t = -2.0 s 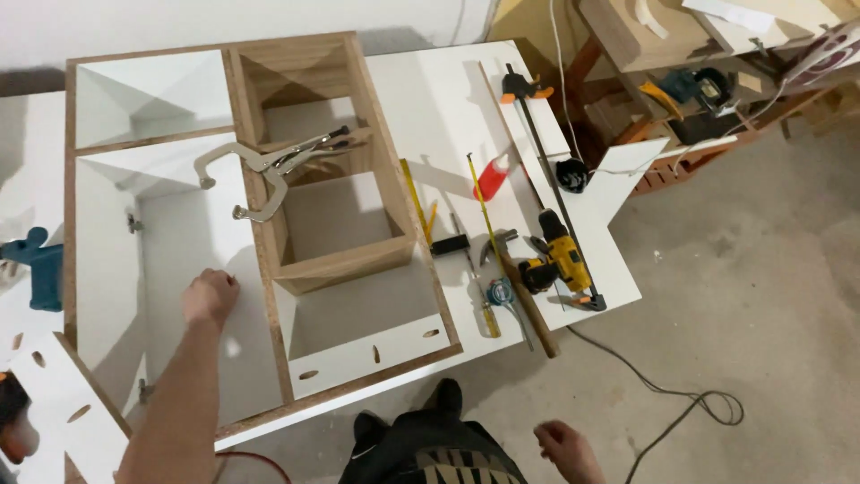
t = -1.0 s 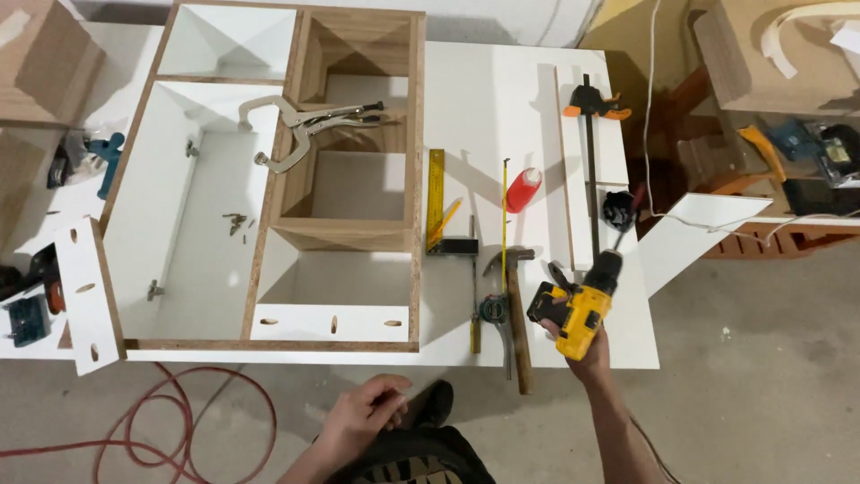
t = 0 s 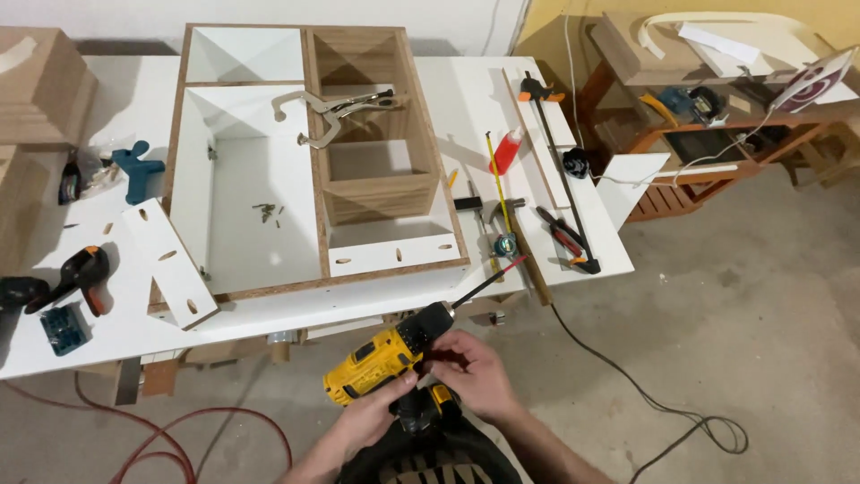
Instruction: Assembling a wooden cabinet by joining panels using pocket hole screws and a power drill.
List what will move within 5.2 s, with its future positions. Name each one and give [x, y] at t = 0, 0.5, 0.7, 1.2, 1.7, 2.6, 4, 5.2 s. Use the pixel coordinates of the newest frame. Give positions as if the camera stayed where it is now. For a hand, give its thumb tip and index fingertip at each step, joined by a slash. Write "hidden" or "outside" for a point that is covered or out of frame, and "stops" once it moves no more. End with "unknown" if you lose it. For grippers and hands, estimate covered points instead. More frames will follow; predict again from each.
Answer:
yellow and black cordless drill: [384, 360] [333, 340] [320, 313] [329, 290] [314, 266] [298, 264] [317, 260] [318, 260]
small pocket hole screw: hidden hidden hidden [465, 238] [448, 240] [446, 245] [441, 245] hidden
left hand: [410, 374]/[412, 360] [362, 357]/[367, 358] [345, 328]/[363, 326] [349, 297]/[365, 306] [334, 279]/[349, 291] [316, 279]/[333, 293] [336, 273]/[350, 286] [339, 278]/[342, 290]
right hand: [429, 366]/[427, 355] [457, 341]/[442, 338] [483, 302]/[474, 301] [474, 239]/[468, 235] [452, 238]/[443, 240] [429, 252]/[429, 248] [451, 252]/[459, 243] [454, 247]/[462, 258]

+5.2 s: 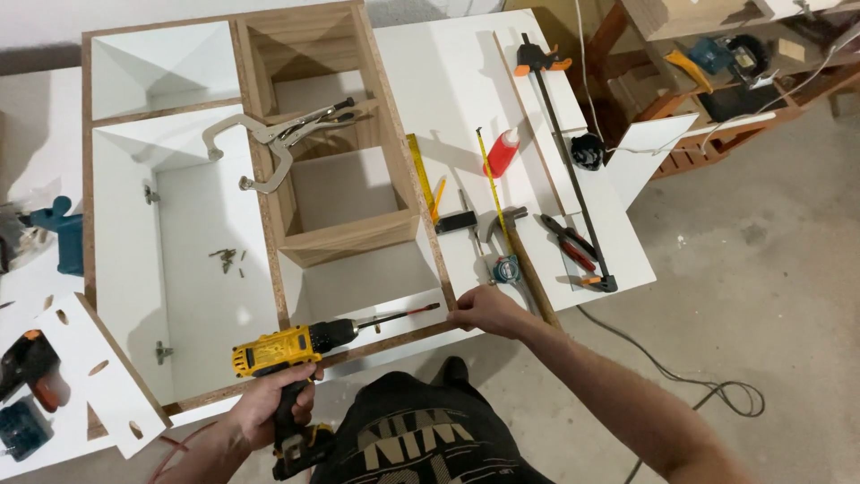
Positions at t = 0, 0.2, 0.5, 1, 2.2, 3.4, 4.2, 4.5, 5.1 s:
yellow and black cordless drill: [285, 354] [285, 354] [285, 356] [286, 353] [290, 353] [293, 349] [294, 352] [294, 351] [239, 390]
left hand: [314, 366]/[320, 377] [315, 365]/[320, 377] [317, 366]/[324, 377] [319, 366]/[324, 378] [322, 362]/[334, 374] [326, 361]/[328, 374] [325, 362]/[335, 373] [324, 360]/[343, 362] [275, 401]/[300, 396]
right hand: [446, 318]/[457, 328] [446, 320]/[463, 328] [447, 321]/[465, 330] [446, 319]/[461, 329] [447, 319]/[458, 330] [447, 320]/[467, 329] [447, 320]/[463, 329] [446, 319]/[457, 328] [439, 300]/[454, 323]

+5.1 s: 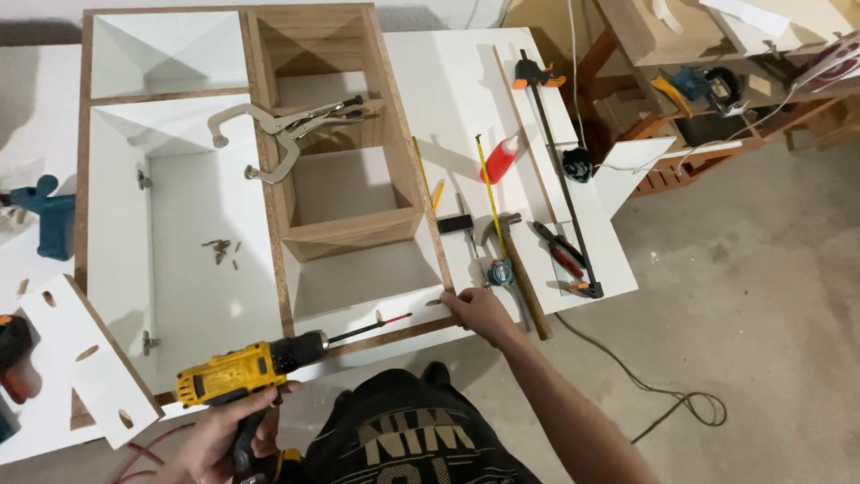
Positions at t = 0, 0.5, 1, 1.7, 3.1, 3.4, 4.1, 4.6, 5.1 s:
yellow and black cordless drill: [242, 376] [222, 414] [410, 405] [579, 276] [566, 252] stops
white rail with pocket holes: [90, 359] [90, 359] [90, 359] [90, 359] [90, 359] [90, 359] [90, 359] [84, 352] [163, 310]
left hand: [277, 389]/[300, 386] [258, 431]/[269, 409] [408, 440]/[410, 366] [461, 302]/[438, 294] [380, 340]/[336, 309] [334, 365]/[311, 337] [118, 373]/[112, 360] [127, 357]/[70, 367] [200, 354]/[117, 318]
right hand: [442, 296]/[456, 319] [448, 303]/[450, 307] [430, 438]/[429, 383] [565, 269]/[574, 273] [483, 346]/[482, 353] [387, 350]/[377, 297] [376, 351]/[376, 297] [377, 351]/[377, 296] [300, 337]/[285, 320]

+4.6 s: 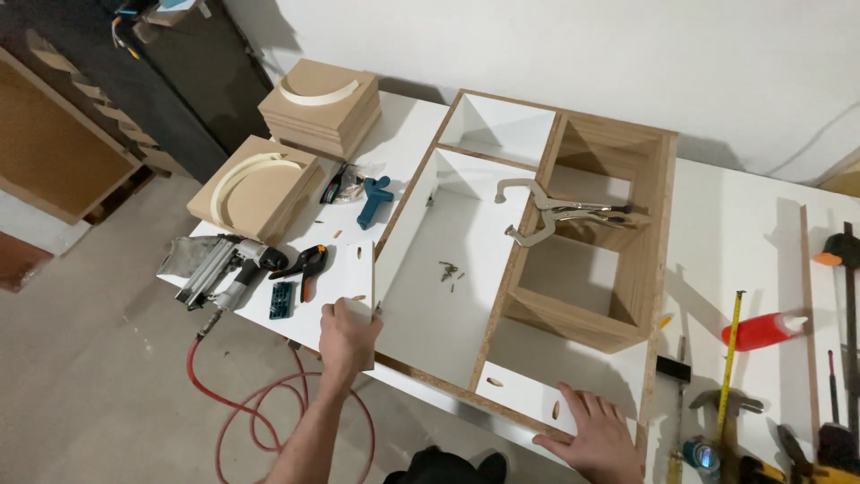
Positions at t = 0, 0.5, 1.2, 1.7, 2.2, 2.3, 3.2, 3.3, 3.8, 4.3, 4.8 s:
white rail with pocket holes: [356, 298] [419, 301] [409, 332] [408, 339] [401, 342] [400, 340] [406, 340] [405, 342] [408, 339] [404, 341] [410, 347]
left hand: [377, 317]/[346, 304] [428, 347]/[398, 292] [386, 352]/[410, 318] [387, 360]/[413, 332] [381, 362]/[412, 334] [379, 363]/[410, 335] [370, 328]/[384, 325] [372, 327]/[385, 324] [371, 327]/[383, 322] [373, 346]/[401, 325] [336, 257]/[338, 261]
right hand: [535, 437]/[558, 386] [500, 382]/[493, 360] [444, 377]/[468, 331] [450, 384]/[462, 344] [442, 382]/[450, 343] [418, 391]/[440, 337] [387, 358]/[427, 339] [386, 358]/[426, 339] [392, 356]/[427, 338] [390, 359]/[429, 344] [390, 358]/[433, 344]

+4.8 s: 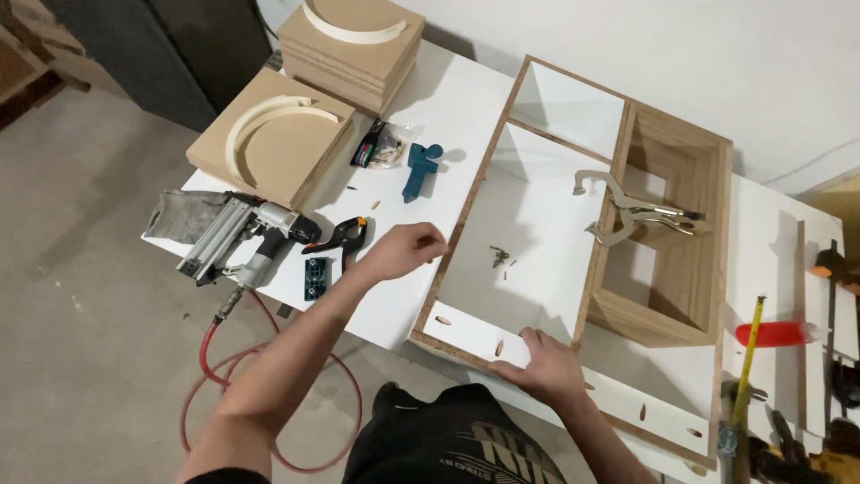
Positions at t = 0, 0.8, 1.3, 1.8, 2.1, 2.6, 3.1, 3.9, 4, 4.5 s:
white rail with pocket holes: [499, 346] [494, 344] [492, 353] [486, 357] [484, 360] [463, 323] [375, 298] [383, 306] [377, 300] [387, 301]
left hand: [445, 250]/[442, 253] [417, 333]/[431, 307] [418, 344]/[426, 320] [415, 362]/[425, 329] [411, 366]/[422, 336] [424, 366]/[434, 292] [384, 310]/[378, 285] [386, 306]/[389, 285] [384, 306]/[387, 286] [376, 323]/[379, 289]
right hand: [491, 362]/[523, 344] [494, 371]/[519, 326] [489, 379]/[515, 331] [488, 383]/[509, 325] [486, 387]/[514, 328] [455, 351]/[494, 311] [368, 320]/[362, 269] [370, 315]/[371, 273] [367, 316]/[367, 286] [396, 311]/[397, 296]

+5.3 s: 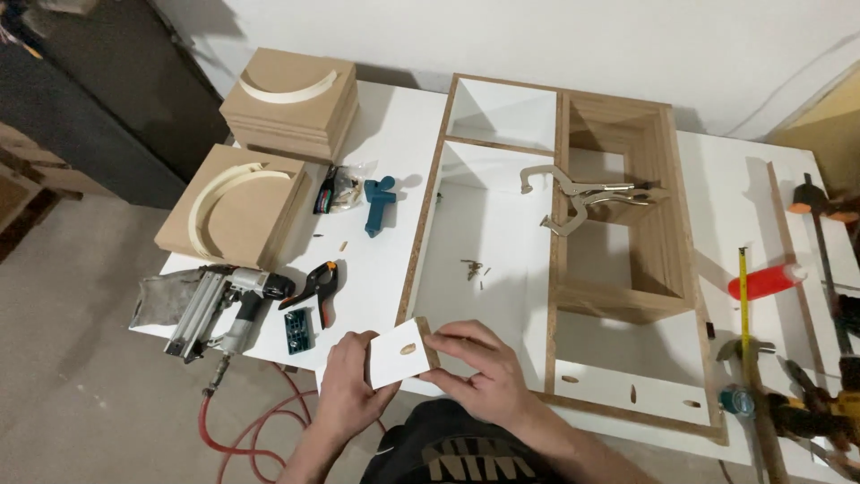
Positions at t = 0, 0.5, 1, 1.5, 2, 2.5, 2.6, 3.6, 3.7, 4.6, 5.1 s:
white rail with pocket holes: [386, 358] [380, 357] [350, 349] [356, 352] [350, 352] [352, 352] [351, 352] [358, 349] [363, 350] [387, 353] [444, 323]
left hand: [399, 377]/[378, 339] [395, 369]/[376, 330] [368, 358]/[354, 319] [370, 363]/[358, 322] [371, 364]/[350, 320] [371, 360]/[345, 321] [371, 359]/[344, 322] [375, 357]/[358, 289] [373, 350]/[359, 287] [396, 353]/[379, 287] [425, 294]/[427, 266]
right hand: [423, 374]/[430, 336] [429, 380]/[437, 350] [440, 352]/[436, 350] [448, 348]/[444, 350] [429, 366]/[432, 350] [423, 370]/[432, 362] [420, 372]/[421, 356] [420, 359]/[419, 342] [398, 392]/[392, 355] [409, 397]/[423, 374] [467, 329]/[455, 309]

